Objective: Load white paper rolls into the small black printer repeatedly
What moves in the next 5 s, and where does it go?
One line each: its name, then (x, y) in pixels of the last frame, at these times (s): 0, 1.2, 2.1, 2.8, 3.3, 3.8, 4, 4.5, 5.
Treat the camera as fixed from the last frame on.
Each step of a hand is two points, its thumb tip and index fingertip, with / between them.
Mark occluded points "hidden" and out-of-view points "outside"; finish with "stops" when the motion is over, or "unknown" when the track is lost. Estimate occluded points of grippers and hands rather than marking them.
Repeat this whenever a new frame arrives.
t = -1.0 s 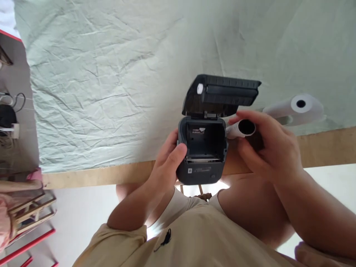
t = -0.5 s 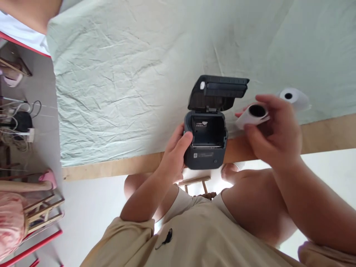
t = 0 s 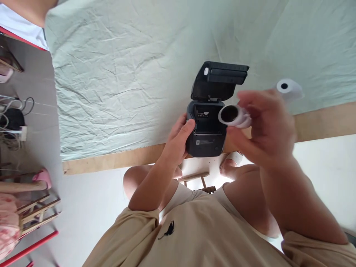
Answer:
thin white paper roll with wide black core: (234, 116) (211, 140) (206, 140) (209, 123) (215, 128) (234, 116) (241, 111) (237, 108) (237, 108)
white paper roll with narrow core: (284, 89) (284, 89) (284, 89) (284, 89) (284, 89) (284, 89) (284, 89) (273, 88) (271, 88)
left hand: (195, 114)/(198, 116) (210, 137)/(189, 103) (187, 107)/(196, 120) (200, 117)/(204, 113) (202, 117)/(201, 120) (197, 113)/(202, 119) stops
right hand: (228, 125)/(229, 100) (239, 118)/(240, 86) (214, 138)/(217, 104) (223, 110)/(216, 117) (224, 127)/(215, 118) unknown

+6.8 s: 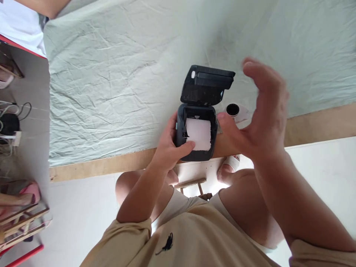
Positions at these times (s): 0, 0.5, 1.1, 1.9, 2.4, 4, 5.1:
thin white paper roll with wide black core: (231, 113) (231, 113) (231, 113) (231, 113) (231, 113) (231, 113) (240, 108)
white paper roll with narrow core: (199, 132) (200, 144) (197, 147) (198, 148) (196, 148) (289, 83) (276, 84)
left hand: (201, 141)/(188, 115) (190, 134)/(186, 113) (191, 132)/(189, 119) (178, 122)/(189, 116) (179, 115)/(179, 136) (179, 113)/(192, 125) (179, 116)/(192, 124)
right hand: (224, 111)/(227, 81) (224, 153)/(255, 166) (206, 135)/(230, 140) (207, 135)/(230, 142) (206, 146)/(227, 143) (262, 92)/(265, 87) (234, 117)/(237, 94)

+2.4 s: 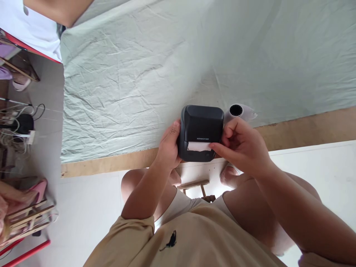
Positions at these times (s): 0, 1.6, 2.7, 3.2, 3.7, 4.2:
thin white paper roll with wide black core: (234, 113) (234, 113) (243, 108) (204, 122) (202, 128) (206, 143)
white paper roll with narrow core: (199, 146) (292, 84) (277, 85) stops
left hand: (183, 115)/(182, 135) (183, 113)/(196, 124) (183, 115)/(196, 124) (196, 121)/(199, 123) (203, 135)/(190, 108) (203, 138)/(188, 109)
right hand: (209, 146)/(230, 142) (266, 93)/(268, 88) (237, 117)/(240, 95) (213, 120)/(207, 126) (210, 145)/(204, 139) (233, 112)/(229, 90)

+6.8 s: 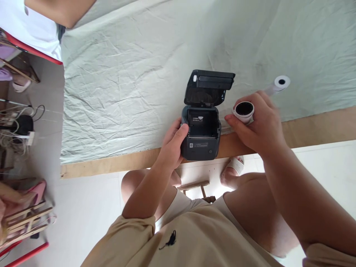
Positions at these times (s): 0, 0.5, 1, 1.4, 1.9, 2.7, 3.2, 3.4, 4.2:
white paper roll with narrow core: (277, 85) (277, 85) (265, 94) (293, 79) (200, 121) (206, 141) (203, 145) (205, 146) (204, 131)
left hand: (188, 118)/(195, 119) (189, 119)/(193, 122) (188, 118)/(193, 122) (191, 118)/(193, 124) (193, 121)/(193, 122) (203, 138)/(190, 115) (199, 131)/(193, 120) (186, 124)/(193, 116) (192, 121)/(193, 125)
right hand: (225, 114)/(232, 110) (264, 94)/(286, 65) (254, 102)/(259, 82) (270, 98)/(296, 67) (211, 119)/(204, 133) (212, 121)/(217, 115) (209, 134)/(231, 142) (211, 132)/(228, 141) (226, 123)/(245, 133)

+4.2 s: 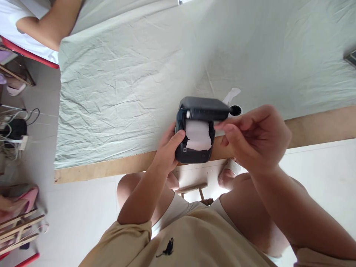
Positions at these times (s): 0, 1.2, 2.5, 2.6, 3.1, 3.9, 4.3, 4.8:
thin white paper roll with wide black core: (234, 111) (234, 111) (232, 113) (234, 112) (224, 126) (197, 134) (199, 147) (195, 146)
white paper roll with narrow core: (198, 133) (264, 90) stops
left hand: (187, 124)/(189, 127) (186, 121)/(189, 125) (186, 123)/(190, 125) (187, 123)/(189, 125) (192, 128)/(190, 123) (201, 143)/(188, 115) (196, 144)/(186, 117) (187, 124)/(188, 119)
right hand: (219, 126)/(237, 136) (254, 98)/(268, 78) (228, 119)/(223, 104) (229, 120)/(224, 100) (215, 133)/(225, 123) (220, 120)/(229, 87) (201, 136)/(200, 112) (200, 134)/(199, 111)

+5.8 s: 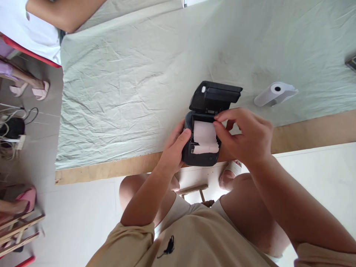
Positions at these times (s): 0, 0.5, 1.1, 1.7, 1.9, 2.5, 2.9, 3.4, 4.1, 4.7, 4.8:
thin white paper roll with wide black core: (205, 133) (223, 130) (237, 108) (235, 110) stops
white paper roll with narrow core: (270, 93) (270, 93) (270, 93) (272, 92) (294, 91) (206, 133) (206, 138) (203, 151) (200, 151) (206, 135) (205, 137)
left hand: (192, 122)/(196, 123) (191, 123)/(196, 122) (192, 122)/(197, 123) (192, 122)/(195, 124) (193, 123)/(195, 124) (194, 127)/(199, 121) (210, 146)/(197, 122) (200, 133)/(194, 122) (183, 119)/(189, 133) (196, 127)/(198, 125) (198, 128)/(200, 126)
right hand: (220, 119)/(216, 128) (222, 128)/(212, 110) (223, 115)/(230, 103) (257, 94)/(273, 76) (269, 110)/(304, 83) (210, 132)/(208, 140) (229, 126)/(234, 101) (206, 139)/(226, 135) (210, 145)/(229, 138) (220, 123)/(219, 131) (214, 126)/(211, 133)

